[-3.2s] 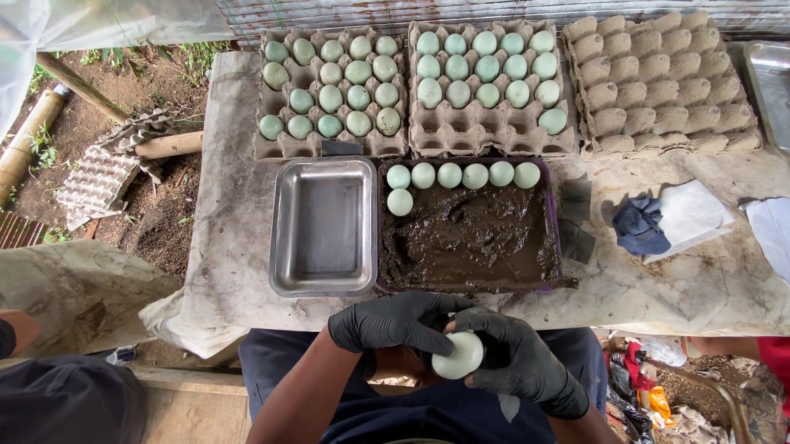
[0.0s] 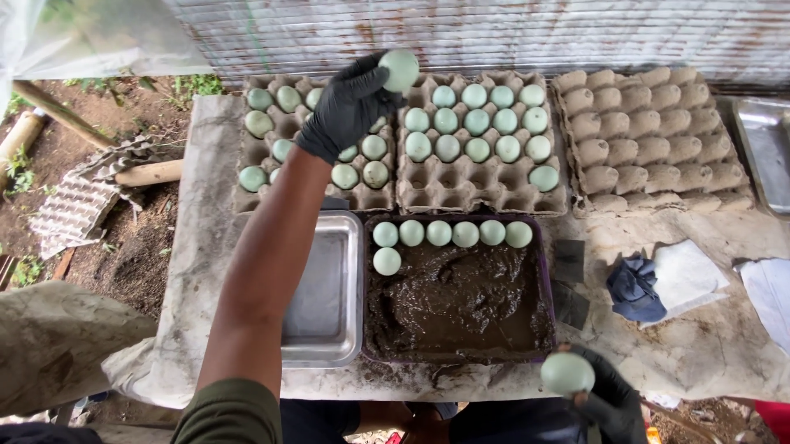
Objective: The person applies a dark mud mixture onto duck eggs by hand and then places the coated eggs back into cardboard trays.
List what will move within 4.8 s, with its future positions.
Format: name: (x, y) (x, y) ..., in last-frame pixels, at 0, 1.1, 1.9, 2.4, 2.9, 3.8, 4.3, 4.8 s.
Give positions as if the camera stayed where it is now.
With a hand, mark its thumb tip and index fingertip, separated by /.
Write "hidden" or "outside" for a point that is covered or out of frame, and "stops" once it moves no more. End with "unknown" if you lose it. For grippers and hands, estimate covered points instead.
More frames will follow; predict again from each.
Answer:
pale green duck egg: (567, 374) (417, 74) (416, 89) (398, 137) stops
pale green duck egg: (397, 70) hidden hidden (335, 402) outside outside outside hidden
dark gray sandpaper piece: hidden (438, 104) (433, 114) (429, 365) (621, 382) (595, 352) stops
dark blue cloth: (634, 289) (634, 289) (634, 289) (634, 289) (634, 289) (623, 282) (675, 290) outside
right hand: (574, 395)/(572, 351) (410, 85)/(430, 72) (411, 77)/(430, 72) (435, 323)/(425, 298) (639, 360)/(636, 343) (600, 286)/(646, 244) (711, 286)/(718, 275) outside

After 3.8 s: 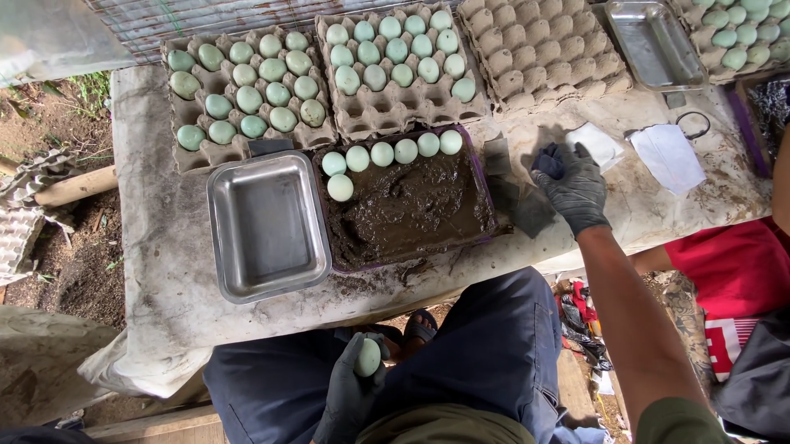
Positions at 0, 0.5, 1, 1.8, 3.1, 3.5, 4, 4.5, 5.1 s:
pale green duck egg: (367, 358) (374, 350) hidden hidden (406, 321) (389, 312) (368, 301) (378, 296) (392, 318)
dark blue cloth: (547, 162) (582, 150) (410, 326) (382, 291) (396, 280) (389, 325) (398, 340) (391, 338) (382, 284)
left hand: (363, 333)/(378, 342) (369, 325)/(383, 338) (397, 285)/(401, 294) (405, 313)/(404, 293) (388, 303)/(397, 285) (372, 290)/(386, 284) (374, 282)/(377, 292) (356, 285)/(376, 290) (389, 302)/(395, 300)
right hand: (530, 172)/(557, 124) (606, 138)/(609, 128) (398, 340)/(397, 307) (391, 283)/(376, 275) (401, 276)/(382, 261) (384, 321)/(381, 291) (391, 336)/(381, 311) (390, 338)/(378, 303) (397, 286)/(376, 262)

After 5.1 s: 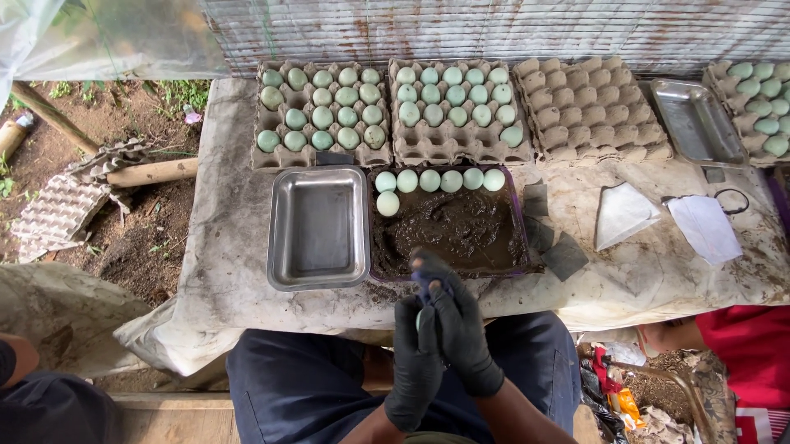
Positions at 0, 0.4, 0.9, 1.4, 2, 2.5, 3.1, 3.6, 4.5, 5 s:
pale green duck egg: (423, 323) (410, 304) (415, 298) (416, 302) (418, 307) (422, 299) hidden hidden hidden (421, 321)
dark blue cloth: (425, 284) (432, 307) (426, 334) (446, 326) (445, 321) hidden hidden (448, 298) (428, 318) (465, 291)
left hand: (423, 307)/(428, 307) (397, 282)/(405, 291) (403, 286)/(410, 294) (415, 290)/(426, 289) (408, 290)/(416, 294) (413, 290)/(420, 311) (433, 300)/(438, 313) (437, 311)/(443, 310) (406, 292)/(416, 299) (408, 298)/(424, 303)
right hand: (439, 287)/(423, 263) (427, 317)/(428, 287) (420, 343)/(419, 310) (439, 327)/(442, 293) (438, 326)/(440, 295) (438, 335)/(429, 303) (453, 324)/(439, 298) (460, 306)/(447, 276) (433, 339)/(434, 304) (448, 295)/(450, 277)

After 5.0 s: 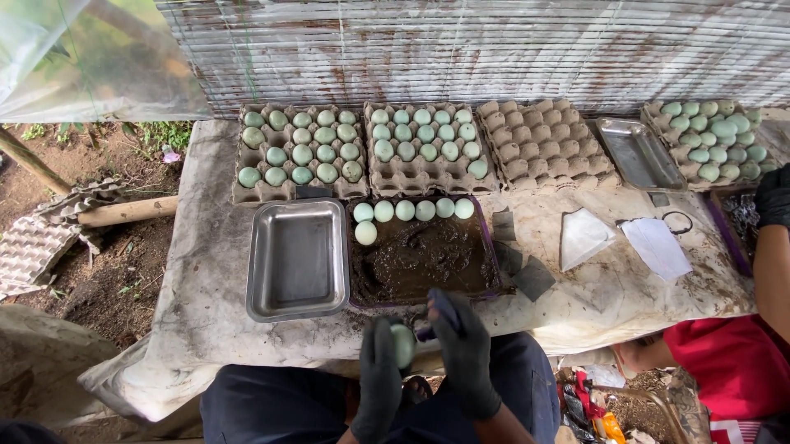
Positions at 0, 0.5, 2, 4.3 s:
pale green duck egg: (401, 345) hidden (395, 311) hidden
dark blue cloth: (441, 312) (409, 326) (389, 352) (422, 308)
left hand: (387, 323)/(403, 327) (397, 321)/(405, 324) (378, 314)/(407, 310) (411, 323)/(410, 313)
right hand: (425, 317)/(426, 299) (411, 340)/(414, 306) (395, 361)/(386, 322) (420, 324)/(411, 296)

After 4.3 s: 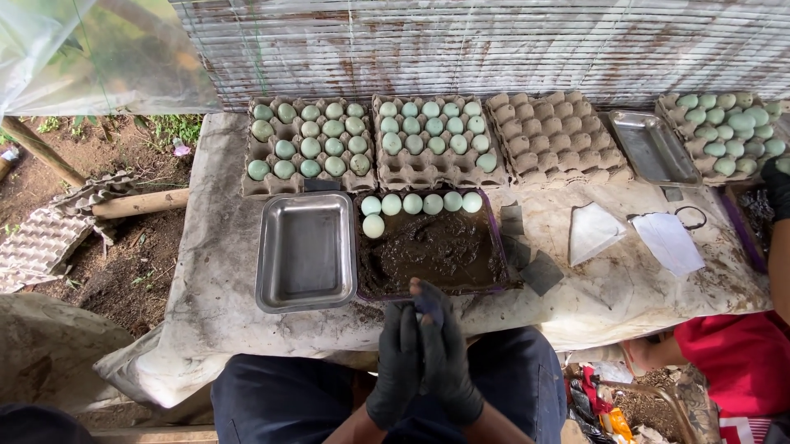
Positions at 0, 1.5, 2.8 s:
left hand: (416, 320)/(416, 309) (407, 318)/(411, 320) (414, 327)/(417, 326)

